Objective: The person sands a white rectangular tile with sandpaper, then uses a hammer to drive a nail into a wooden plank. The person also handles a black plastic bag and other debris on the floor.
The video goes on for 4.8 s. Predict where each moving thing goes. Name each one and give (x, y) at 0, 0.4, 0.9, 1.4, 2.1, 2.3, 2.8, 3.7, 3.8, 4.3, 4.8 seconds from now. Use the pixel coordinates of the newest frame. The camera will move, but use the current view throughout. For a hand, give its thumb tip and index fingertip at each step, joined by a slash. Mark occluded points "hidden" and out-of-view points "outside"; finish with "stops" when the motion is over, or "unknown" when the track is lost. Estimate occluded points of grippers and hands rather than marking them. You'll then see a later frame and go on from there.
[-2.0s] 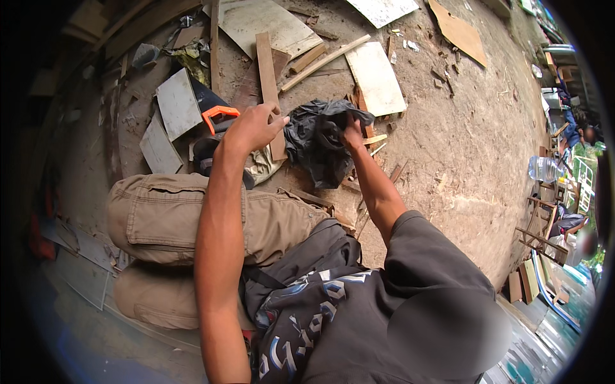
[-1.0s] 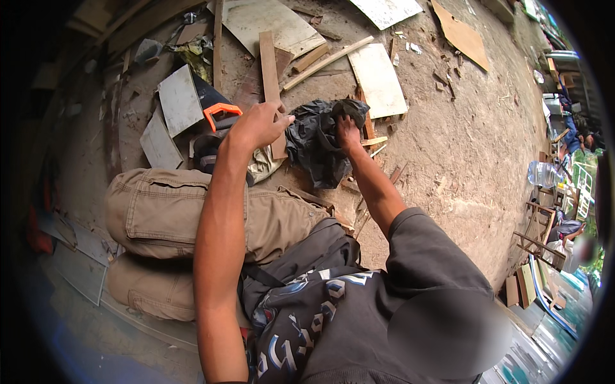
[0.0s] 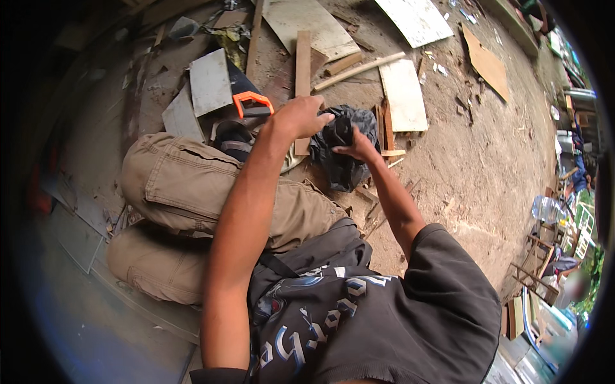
small black plastic bag: (340, 132) (337, 86) (254, 49) (238, 61) (257, 63) (259, 65) (251, 60) (235, 67) stops
left hand: (331, 117)/(319, 108) (305, 103)/(292, 97) (173, 49)/(172, 48) (199, 82)/(197, 73) (246, 87)/(250, 80) (246, 87)/(249, 86) (223, 70)/(221, 68) (183, 124)/(185, 123) (185, 130)/(186, 130) (179, 144)/(180, 144) (124, 153)/(124, 151)
right hand: (339, 145)/(352, 125) (343, 80)/(346, 74) (264, 36)/(270, 32) (246, 60)/(253, 48) (255, 67)/(250, 59) (257, 71)/(252, 62) (258, 55)/(260, 56) (234, 91)/(241, 93) (233, 93)/(238, 90) (228, 137)/(221, 132) (216, 99)/(215, 94)

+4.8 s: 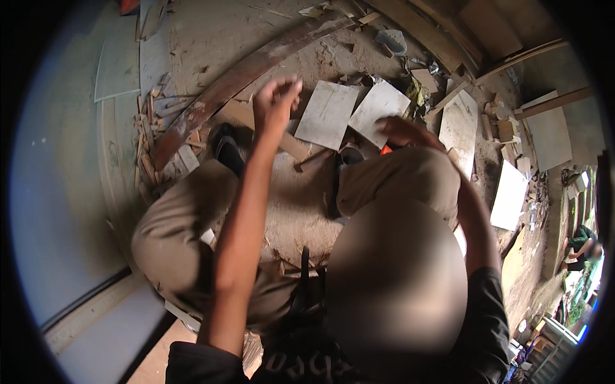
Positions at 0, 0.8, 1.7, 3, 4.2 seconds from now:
short wooden plank: (273, 132) (273, 132) (273, 132) (248, 115) (397, 140)
wooden-handled claw hammer: (312, 159) (319, 156) (321, 157) (345, 163) (333, 169)
left hand: (301, 84)/(297, 78) (234, 178)/(236, 176) (280, 175)/(277, 179) (270, 145)/(266, 148) (329, 132)/(324, 136)
right hand: (377, 131)/(376, 124) (315, 150)/(324, 154) (313, 157)/(323, 163) (333, 158)/(331, 172) (383, 169)/(377, 169)

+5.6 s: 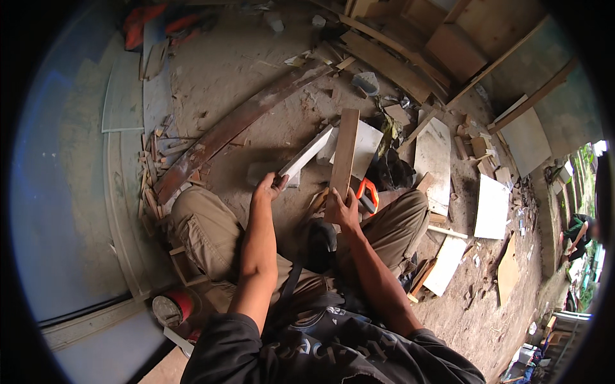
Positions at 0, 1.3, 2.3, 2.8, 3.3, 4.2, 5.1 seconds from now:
short wooden plank: (344, 154) (293, 111) (264, 127) (252, 147) (258, 140) (265, 133) (265, 142)
white rectangular panel: (306, 155) (317, 158) (319, 156) (315, 157) (316, 158) (323, 154) (319, 159)
left hand: (278, 170)/(281, 172) (282, 176)/(289, 175) (281, 152)/(284, 157) (270, 162)/(271, 166) (271, 163)/(272, 167) (286, 167)/(283, 169) (285, 170)/(282, 175)
right hand: (334, 190)/(335, 189) (291, 140)/(292, 134) (293, 143)/(288, 144) (291, 142)/(288, 146) (279, 155)/(281, 150) (299, 141)/(301, 141) (308, 206)/(324, 205)

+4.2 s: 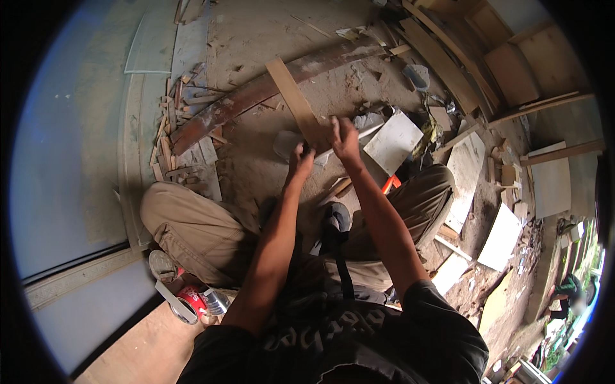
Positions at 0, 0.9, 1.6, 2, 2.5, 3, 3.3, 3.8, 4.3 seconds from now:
wooden-handled claw hammer: (338, 188) (342, 184) (343, 136) (330, 132) (329, 133) (329, 136) (330, 136) (330, 134) (325, 134)
left hand: (312, 144)/(309, 145) (311, 147)/(307, 151) (309, 141)/(301, 142) (309, 140)/(307, 142) (311, 141)/(308, 145) (309, 141)/(307, 146) (309, 143)/(307, 147) (310, 143)/(308, 148) (296, 138)/(303, 145)
right hand: (334, 122)/(335, 121) (325, 186)/(341, 188) (329, 147)/(337, 144) (325, 145)/(331, 139) (324, 149)/(330, 141) stops

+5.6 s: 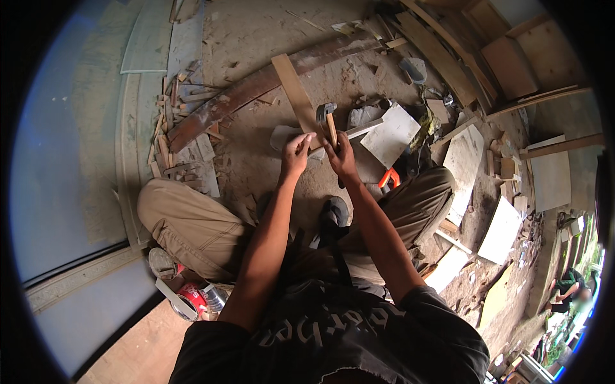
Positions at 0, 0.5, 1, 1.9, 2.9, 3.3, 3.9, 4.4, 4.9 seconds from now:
left hand: (310, 137)/(313, 135) (306, 143)/(304, 141) (309, 147)/(305, 149) (307, 146)/(305, 146) (304, 146)/(303, 142) stops

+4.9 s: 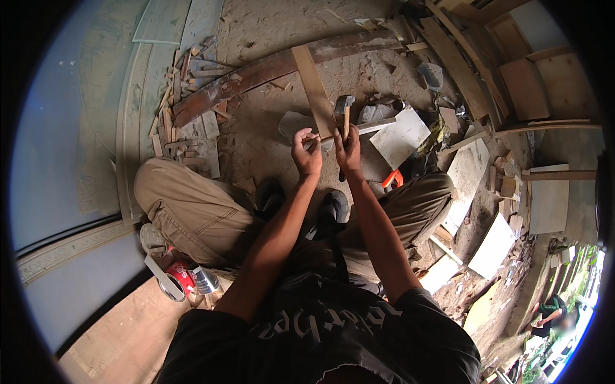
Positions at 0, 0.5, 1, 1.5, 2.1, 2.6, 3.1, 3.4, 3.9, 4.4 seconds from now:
short wooden plank: (314, 92) (314, 89) (313, 89) (312, 88) (313, 91) (314, 90) (314, 92) (314, 92) (316, 94) (313, 105)
left hand: (318, 138)/(309, 129) (314, 132)/(304, 128) (317, 132)/(305, 130) (317, 134)/(311, 136) (319, 134)/(316, 137) (318, 133)/(315, 135) (317, 130)/(315, 137) (308, 125)/(314, 138) (306, 126)/(303, 131) (321, 129)/(316, 130)
right hand: (336, 131)/(342, 126) (337, 131)/(342, 126) (336, 132)/(341, 126) (336, 132)/(341, 126) (337, 132)/(341, 127) (335, 133)/(341, 127) (336, 131)/(341, 126) (336, 133)/(341, 127) (335, 133)/(340, 128) (341, 139)/(351, 135)

